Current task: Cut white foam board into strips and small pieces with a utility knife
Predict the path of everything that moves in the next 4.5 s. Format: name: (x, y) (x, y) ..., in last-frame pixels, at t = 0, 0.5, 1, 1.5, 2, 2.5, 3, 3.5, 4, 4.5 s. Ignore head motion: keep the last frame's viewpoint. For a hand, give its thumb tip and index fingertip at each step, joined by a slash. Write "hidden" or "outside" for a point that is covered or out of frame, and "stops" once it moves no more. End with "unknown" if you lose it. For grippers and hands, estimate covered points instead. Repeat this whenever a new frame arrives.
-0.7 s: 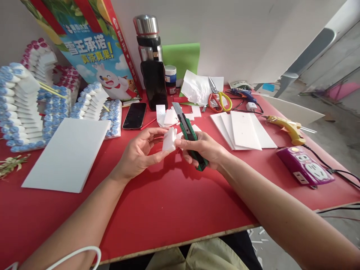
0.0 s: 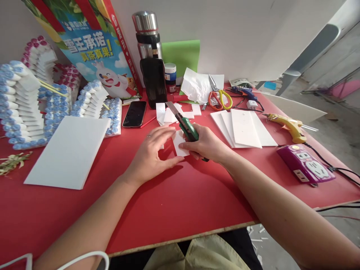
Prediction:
green utility knife: (188, 130) (203, 112) (204, 122) (203, 125) (202, 125) (204, 125) (189, 129) (188, 129) (188, 129) (205, 136)
white foam board strip: (182, 143) (191, 137) (191, 136) (191, 137) (190, 138) (190, 137) (185, 140) (185, 140) (188, 140) (191, 137)
small white foam piece: (169, 135) (168, 135) hidden hidden hidden hidden hidden hidden (180, 137) (184, 141)
small white foam piece: (161, 145) (158, 141) (155, 134) stops
left hand: (181, 157)/(178, 132) (175, 147)/(169, 127) (190, 150)/(183, 137) (189, 150)/(184, 139) (183, 153)/(183, 138) (186, 150)/(183, 137) (177, 145)/(177, 133) (173, 137)/(175, 136) (188, 149)/(188, 140) (187, 150)/(184, 144)
right hand: (181, 146)/(190, 137) (194, 131)/(205, 127) (197, 136)/(208, 129) (199, 137)/(206, 134) (199, 137)/(207, 135) (199, 136)/(208, 133) (186, 143)/(192, 140) (188, 143)/(191, 140) (186, 142)/(191, 140) (204, 142)/(205, 142)

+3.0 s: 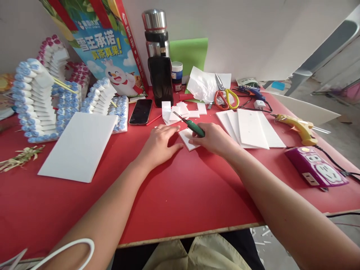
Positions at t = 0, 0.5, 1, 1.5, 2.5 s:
green utility knife: (194, 127) (193, 128) (194, 127) (211, 134) (202, 140)
left hand: (182, 143)/(182, 131) (178, 135)/(180, 134) (193, 147)/(194, 138) (192, 148)/(189, 142) (192, 148)/(190, 144)
right hand: (191, 141)/(197, 139) (193, 141)/(197, 138) (191, 140)/(196, 138) (210, 141)/(211, 141) (211, 149)/(206, 150)

